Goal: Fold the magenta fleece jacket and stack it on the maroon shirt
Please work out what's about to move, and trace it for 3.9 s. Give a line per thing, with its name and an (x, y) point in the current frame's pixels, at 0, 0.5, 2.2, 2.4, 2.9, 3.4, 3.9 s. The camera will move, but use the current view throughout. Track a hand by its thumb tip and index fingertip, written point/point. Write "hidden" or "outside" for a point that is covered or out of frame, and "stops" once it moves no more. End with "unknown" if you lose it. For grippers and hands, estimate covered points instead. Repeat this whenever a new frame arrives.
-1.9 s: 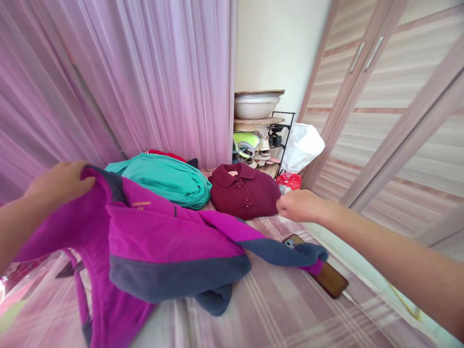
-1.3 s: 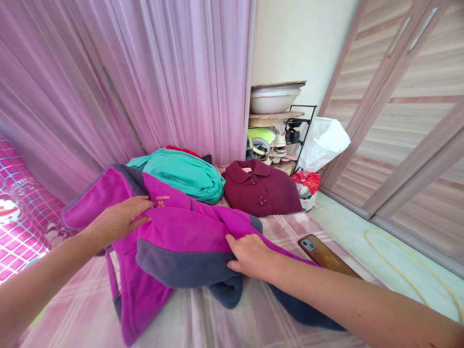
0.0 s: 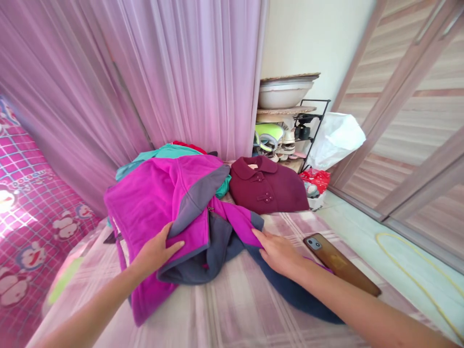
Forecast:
magenta and gray fleece jacket: (178, 217) (212, 209) hidden (187, 252) (196, 243) (197, 243) (200, 237)
left hand: (181, 239)/(175, 225) (229, 129)/(236, 137) (105, 296)/(119, 280) (134, 205)/(137, 199) (183, 201)/(179, 184) (185, 255)/(189, 238) (163, 278)/(164, 259)
right hand: (264, 250)/(251, 229) (298, 263)/(274, 259) unknown

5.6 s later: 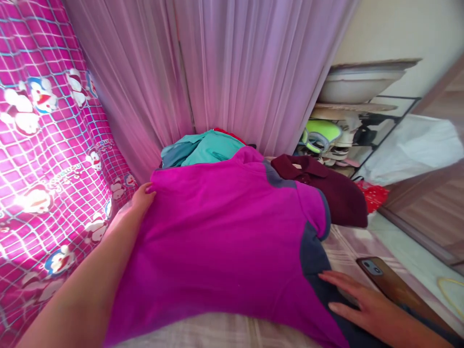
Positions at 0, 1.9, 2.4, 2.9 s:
magenta and gray fleece jacket: (221, 242) (242, 223) stops
left hand: (155, 191)/(151, 185) (189, 221)/(190, 211) stops
right hand: (327, 301)/(316, 277) (318, 209)/(314, 208) unknown

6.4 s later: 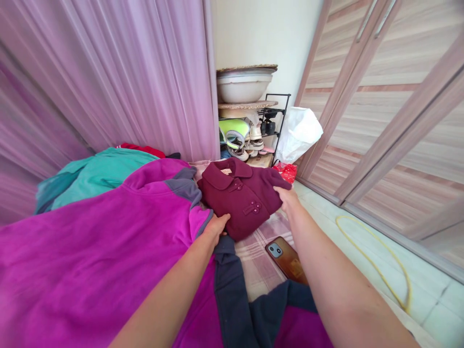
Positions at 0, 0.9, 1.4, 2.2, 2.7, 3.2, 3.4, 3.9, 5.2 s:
magenta and gray fleece jacket: (109, 271) (109, 271) (109, 271) (109, 271) (109, 271) (72, 310) (82, 306) (102, 305) (46, 346)
folded maroon collared shirt: (243, 196) (247, 168) (231, 164) (234, 196) stops
left hand: (229, 212)/(224, 209) (228, 170)/(221, 162) (216, 184)/(206, 174) (201, 217)/(199, 210) (65, 241)/(71, 227) (65, 229)/(61, 220) (52, 234)/(55, 228) (101, 290)/(112, 270) (167, 228)/(171, 224)

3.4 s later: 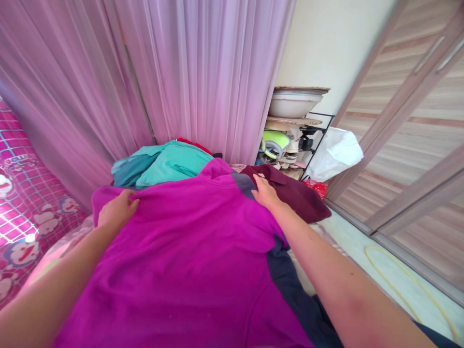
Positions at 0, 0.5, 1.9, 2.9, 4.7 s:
left hand: (137, 200)/(136, 196) (182, 252)/(184, 239) (246, 212)/(244, 210) (261, 200)/(255, 190) outside/(113, 325)
right hand: (252, 192)/(253, 176) (270, 208)/(274, 199) (264, 210)/(257, 212) unknown

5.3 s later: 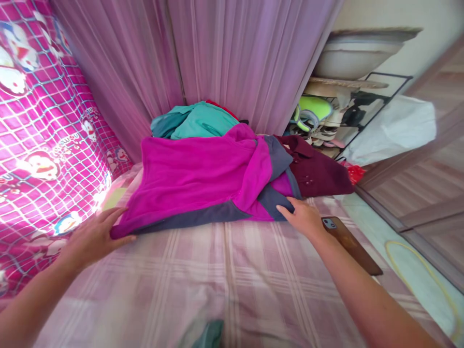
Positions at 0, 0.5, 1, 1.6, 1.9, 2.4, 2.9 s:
magenta and gray fleece jacket: (214, 182) (219, 195) (222, 204) (217, 201) (218, 202) (218, 205) (225, 203)
left hand: (131, 233)/(129, 209) (114, 206)/(121, 204) (134, 215)/(130, 214) (154, 178)/(152, 169) (157, 171)/(154, 165) (159, 170)/(149, 160) (246, 159)/(247, 152)
right hand: (279, 206)/(285, 200) (320, 225)/(319, 223) (286, 206)/(285, 203) (269, 203)/(270, 198) (268, 204)/(269, 199) (270, 203)/(271, 198) (293, 212)/(290, 207)

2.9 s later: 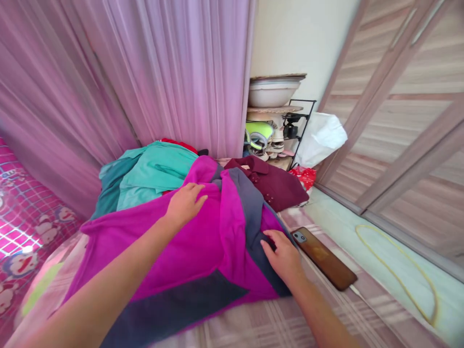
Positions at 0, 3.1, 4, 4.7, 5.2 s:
magenta and gray fleece jacket: (192, 251) (182, 251) (182, 250) (183, 246) (186, 250)
left hand: (205, 195)/(206, 186) (67, 323)/(59, 337) (157, 343)/(162, 335) (150, 293)/(150, 270) (100, 299)/(96, 286)
right hand: (265, 238)/(261, 233) (262, 282)/(255, 273) (214, 233)/(215, 230) (244, 260)/(240, 241) (254, 246)/(256, 244)

